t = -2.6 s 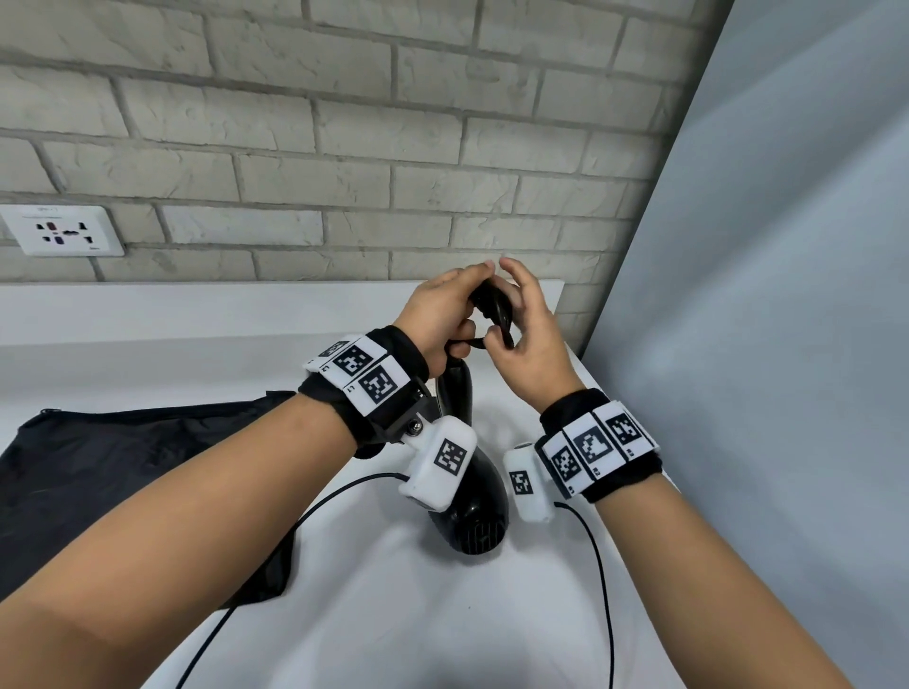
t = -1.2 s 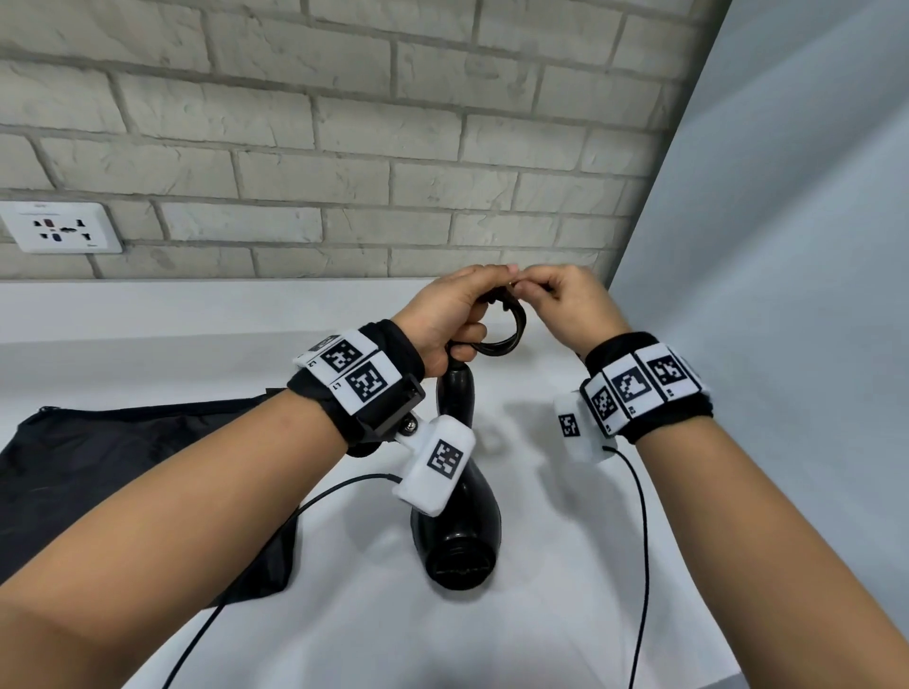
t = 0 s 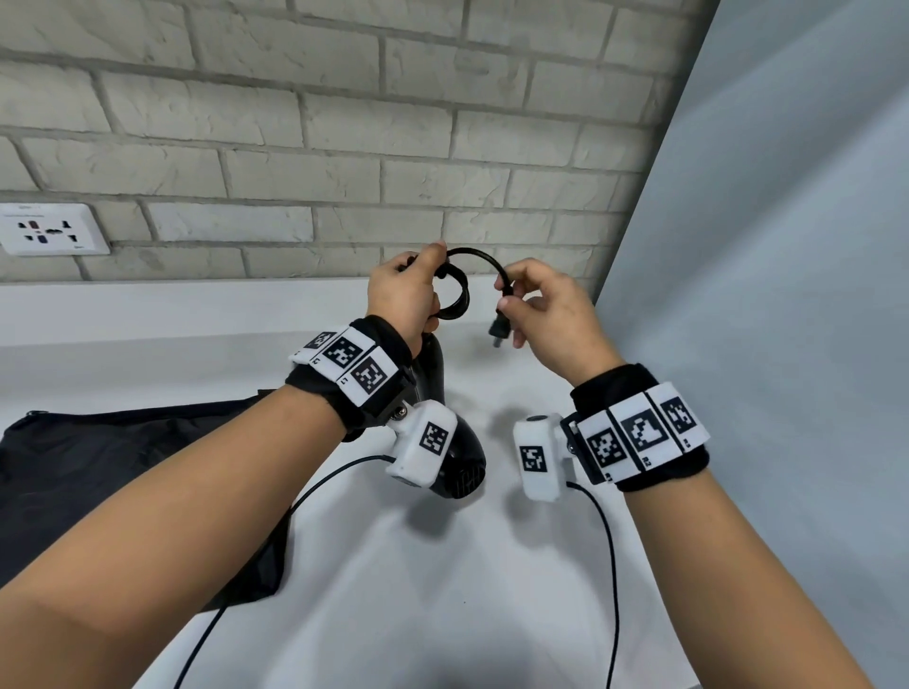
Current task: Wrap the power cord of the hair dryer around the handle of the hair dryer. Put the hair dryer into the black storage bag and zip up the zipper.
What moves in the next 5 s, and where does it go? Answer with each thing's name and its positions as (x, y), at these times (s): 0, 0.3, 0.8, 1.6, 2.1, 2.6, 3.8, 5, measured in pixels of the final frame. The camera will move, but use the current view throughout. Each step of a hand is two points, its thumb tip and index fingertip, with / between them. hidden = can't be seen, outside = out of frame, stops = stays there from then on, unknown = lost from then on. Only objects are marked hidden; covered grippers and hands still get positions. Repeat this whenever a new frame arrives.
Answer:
black hair dryer with power cord: (456, 440) (464, 453) (468, 461) (475, 494) (476, 455) (457, 491) (466, 413) (535, 426)
left hand: (442, 244)/(436, 272) (443, 247)/(445, 271) (455, 247)/(459, 272) (506, 257)/(488, 289) (478, 275)/(465, 263) (493, 294)/(478, 298) (409, 225)/(413, 233) (430, 448)/(434, 457)
right hand: (503, 300)/(494, 293) (487, 291)/(487, 278) (477, 298)/(483, 292) (481, 309)/(472, 265) (504, 333)/(492, 330) (536, 290)/(526, 289) (460, 443)/(482, 397) (572, 468)/(560, 406)

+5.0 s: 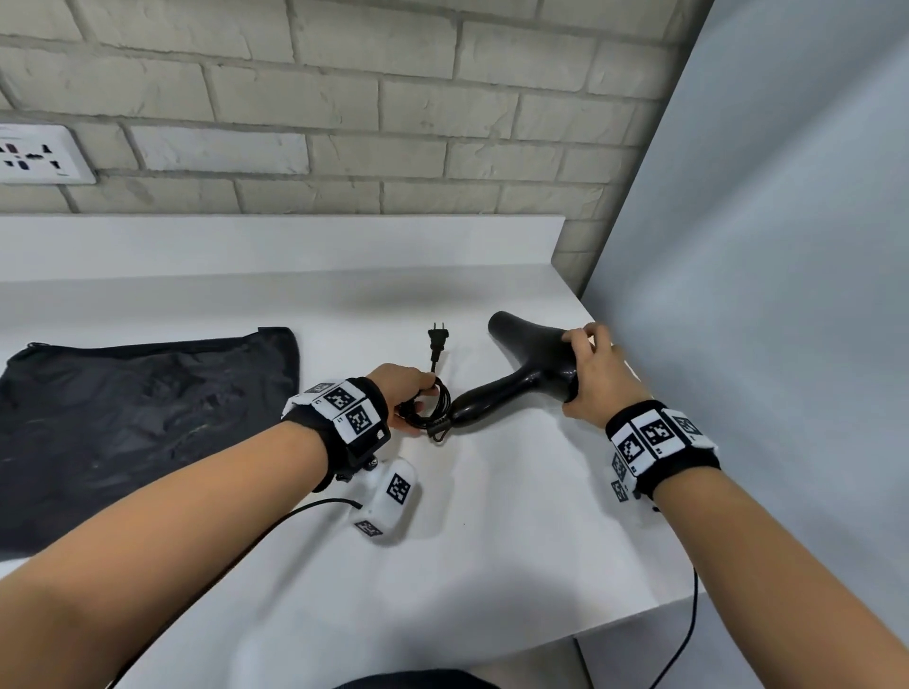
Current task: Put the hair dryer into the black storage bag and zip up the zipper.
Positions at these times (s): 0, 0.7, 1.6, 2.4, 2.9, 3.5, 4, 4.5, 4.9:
black hair dryer with power cord: (537, 365) (531, 385) (553, 380) stops
black zippered storage bag: (142, 419) (142, 419) (142, 419) (191, 436) (158, 452) (173, 400) (199, 370) (257, 408) (244, 394)
left hand: (432, 384)/(436, 391) (428, 400)/(420, 405) (378, 377)/(376, 371) (119, 387)/(126, 355) (142, 394)/(152, 372) (126, 395)/(74, 286) (131, 390)/(100, 273) (169, 467)/(215, 378) (105, 397)/(159, 360)
right hand: (573, 404)/(563, 344) (562, 429)/(550, 364) (436, 388)/(435, 348) (265, 489)/(238, 438) (205, 411)/(186, 324) (261, 372)/(307, 365) (311, 351)/(270, 337) (330, 341)/(324, 330) (297, 368)/(280, 357)

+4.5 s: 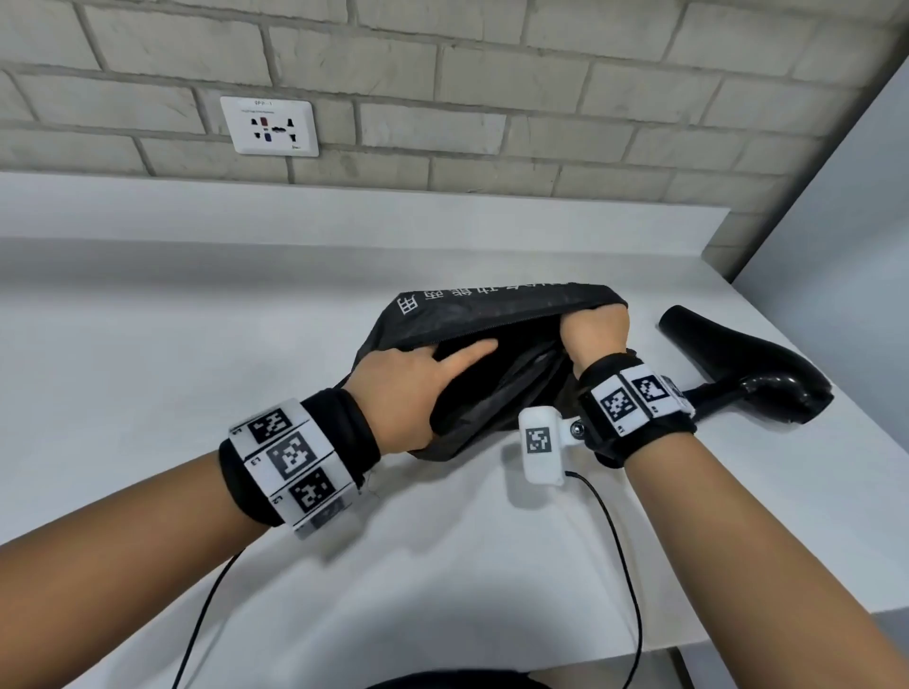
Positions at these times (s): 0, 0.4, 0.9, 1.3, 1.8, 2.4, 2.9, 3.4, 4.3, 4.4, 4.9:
black hair dryer with power cord: (753, 369) (753, 369) (753, 369) (753, 369) (753, 369) (751, 369) (748, 365) (730, 353) (577, 210) (570, 217) (558, 264)
black zippered storage bag: (490, 369) (481, 355) (482, 369) (457, 337) (470, 358) (476, 359) (466, 361) (469, 369) (466, 398) (471, 396) (474, 392)
left hand: (444, 412)/(488, 335) (380, 345)/(415, 317) (391, 391)/(442, 360) (372, 367)/(389, 285) (401, 406)/(430, 310) (412, 392)/(435, 308) (399, 390)/(427, 311) (398, 375)/(438, 319) (420, 395)/(461, 343) (420, 389)/(463, 342) (398, 369)/(442, 335)
right hand: (571, 310)/(559, 300) (549, 333)/(543, 320) (577, 358)/(569, 336) (563, 355)/(522, 321) (611, 323)/(586, 295) (600, 378)/(708, 380) (665, 407)/(679, 409) (687, 431)/(696, 430) (533, 338)/(566, 292) (533, 353)/(561, 299) (562, 383)/(579, 324)

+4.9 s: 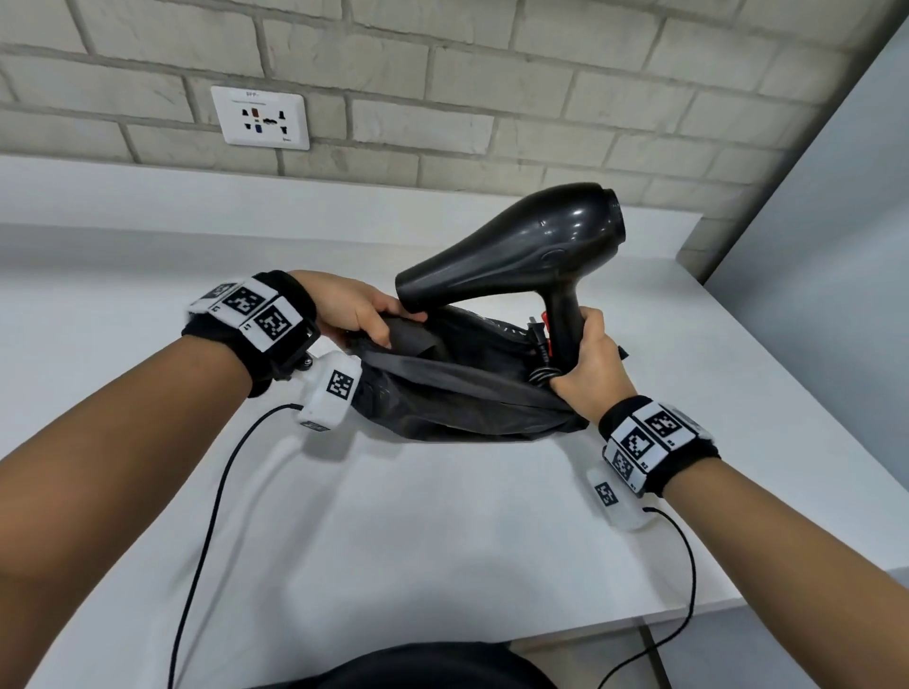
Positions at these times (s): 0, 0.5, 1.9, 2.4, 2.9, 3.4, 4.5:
black hair dryer with power cord: (543, 260) (523, 259) hidden (487, 275) (456, 257) (475, 308) hidden
black zippered storage bag: (462, 381) (454, 357) (479, 329) (474, 321) (474, 315) (500, 299) (541, 318)
left hand: (390, 356)/(432, 325) (374, 282)/(422, 271) (449, 208)/(490, 191) (422, 198)/(458, 195) (374, 214)/(426, 223) (381, 245)/(419, 230) (447, 229)/(442, 215)
right hand: (546, 371)/(563, 316) (550, 361)/(558, 308) (553, 359)/(521, 312) (572, 367)/(556, 346) (596, 343)/(561, 342) (612, 318)/(596, 268) (694, 259)/(694, 266)

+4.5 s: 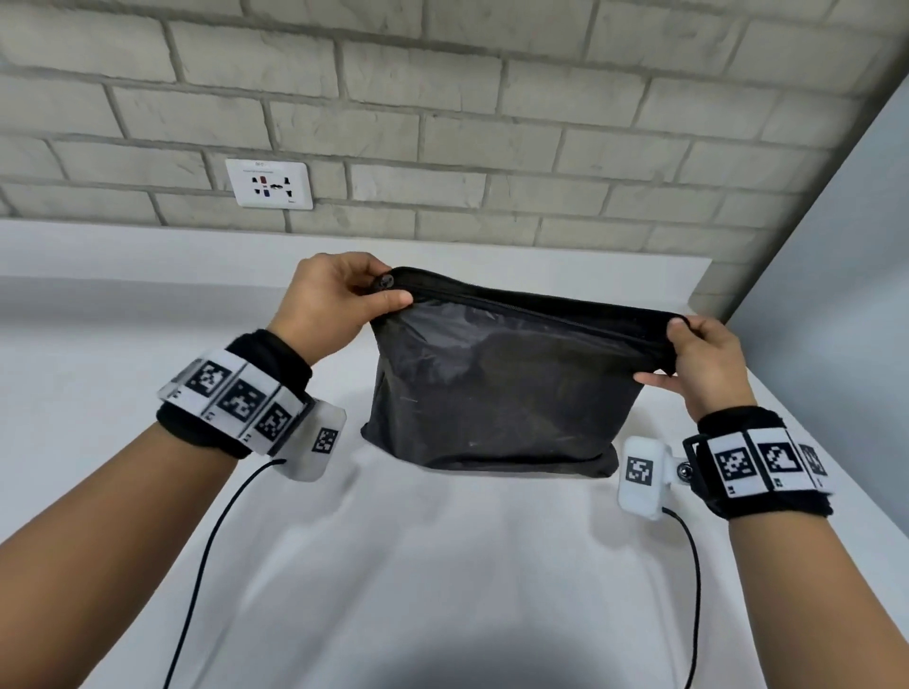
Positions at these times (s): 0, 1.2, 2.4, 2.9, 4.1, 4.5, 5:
black zippered storage bag: (504, 381) (459, 374) (470, 368) (480, 398) (460, 414) (459, 386) (492, 349)
left hand: (407, 295)/(398, 284) (467, 267)/(465, 261) (358, 228)/(372, 256) (419, 363)/(427, 291) (368, 443)/(404, 406) (372, 341)/(392, 368) (452, 383)/(456, 356)
right hand: (670, 319)/(667, 329) (417, 253)/(467, 239) (675, 310)/(673, 316) (676, 293)/(662, 300) (530, 454)/(529, 410) (534, 435)/(531, 401) (560, 384)/(562, 363)

